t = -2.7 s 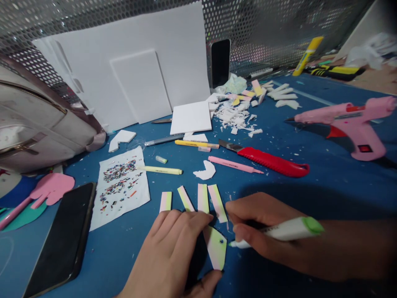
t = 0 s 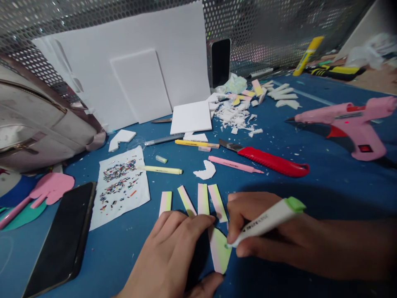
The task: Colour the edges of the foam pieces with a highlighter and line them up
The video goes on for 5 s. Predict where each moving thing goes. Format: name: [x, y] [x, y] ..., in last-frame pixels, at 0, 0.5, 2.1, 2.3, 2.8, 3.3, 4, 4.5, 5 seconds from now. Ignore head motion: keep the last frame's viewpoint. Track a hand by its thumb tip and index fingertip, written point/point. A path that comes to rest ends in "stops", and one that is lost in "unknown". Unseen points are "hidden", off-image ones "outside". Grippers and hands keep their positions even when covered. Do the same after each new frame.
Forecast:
white highlighter with a green end: [268, 221] [254, 227] [265, 235] [260, 236] [322, 259] [279, 221] [269, 233] [266, 233] [265, 232]
left hand: [214, 267]/[212, 221] [211, 265]/[214, 222] [219, 272]/[215, 222] [220, 274]/[215, 224] [220, 272]/[211, 211] [218, 270]/[218, 232] [219, 274]/[215, 232] [220, 275]/[214, 228] [210, 269]/[213, 220]
right hand: [232, 256]/[238, 247] [233, 257]/[240, 258] [237, 263]/[242, 266] [236, 264]/[243, 267] [269, 271]/[244, 248] [246, 239]/[246, 248] [238, 247]/[249, 259] [237, 239]/[246, 253] [238, 239]/[247, 254]

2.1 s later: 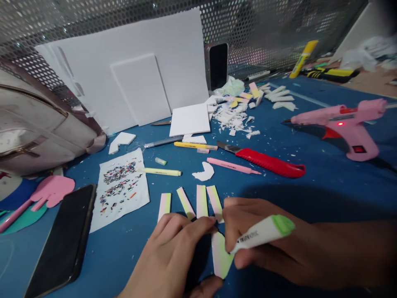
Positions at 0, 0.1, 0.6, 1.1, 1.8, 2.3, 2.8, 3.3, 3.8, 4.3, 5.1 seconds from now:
white highlighter with a green end: [261, 234] [256, 236] [313, 256] [274, 221] [265, 233] [263, 233] [261, 232] [264, 238] [259, 236] [258, 233] [258, 237]
left hand: [218, 272]/[213, 223] [218, 274]/[214, 224] [218, 272]/[209, 212] [217, 270]/[216, 232] [218, 275]/[214, 232] [219, 275]/[213, 229] [209, 270]/[211, 221] [209, 269]/[211, 217] [210, 271]/[211, 217] [208, 269]/[211, 218] [205, 267]/[212, 219]
right hand: [233, 262]/[239, 265] [233, 263]/[240, 266] [263, 268]/[240, 247] [242, 239]/[243, 247] [235, 246]/[246, 259] [234, 239]/[243, 253] [235, 239]/[244, 253] [235, 252]/[249, 263] [235, 257]/[245, 267] [234, 256]/[242, 260] [239, 274]/[244, 272]

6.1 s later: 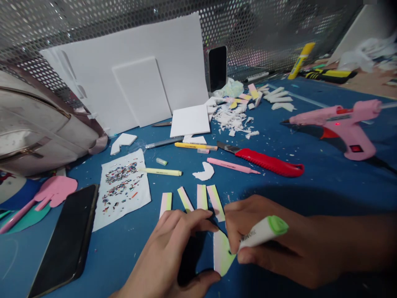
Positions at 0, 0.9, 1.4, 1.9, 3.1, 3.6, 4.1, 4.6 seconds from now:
pink and green pentagonal foam piece with a hole: [223, 253] [223, 253] [223, 253] [223, 254] [224, 253] [190, 211] [174, 167] [187, 160]
white highlighter with a green end: [259, 235] [263, 245] [256, 227] [256, 230] [252, 221] [279, 199] [272, 206] [275, 207]
left hand: [207, 264]/[212, 216] [206, 265]/[214, 217] [209, 267]/[213, 216] [207, 266]/[212, 217] [212, 268]/[213, 218] [177, 223]/[172, 185] [165, 173]/[163, 143] [186, 162]/[181, 138]
right hand: [237, 261]/[243, 263] [243, 267]/[252, 273] [233, 242]/[245, 252] [235, 251]/[244, 258] [233, 241]/[246, 250] [259, 212]/[251, 228] [254, 220]/[247, 235] [259, 228]/[251, 231]

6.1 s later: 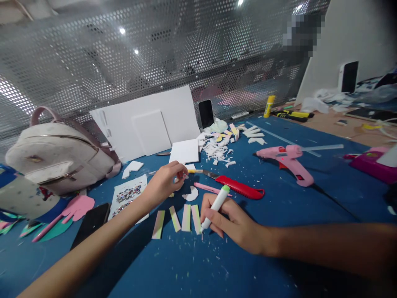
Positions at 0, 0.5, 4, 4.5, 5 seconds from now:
white highlighter with a green end: [215, 207] [230, 210] [219, 165] stops
translucent highlighter cap: [185, 175] [176, 216] hidden hidden hidden
left hand: [191, 178]/[187, 175] [175, 219]/[166, 220] unknown
right hand: [202, 208]/[210, 222] [208, 220]/[200, 224] unknown

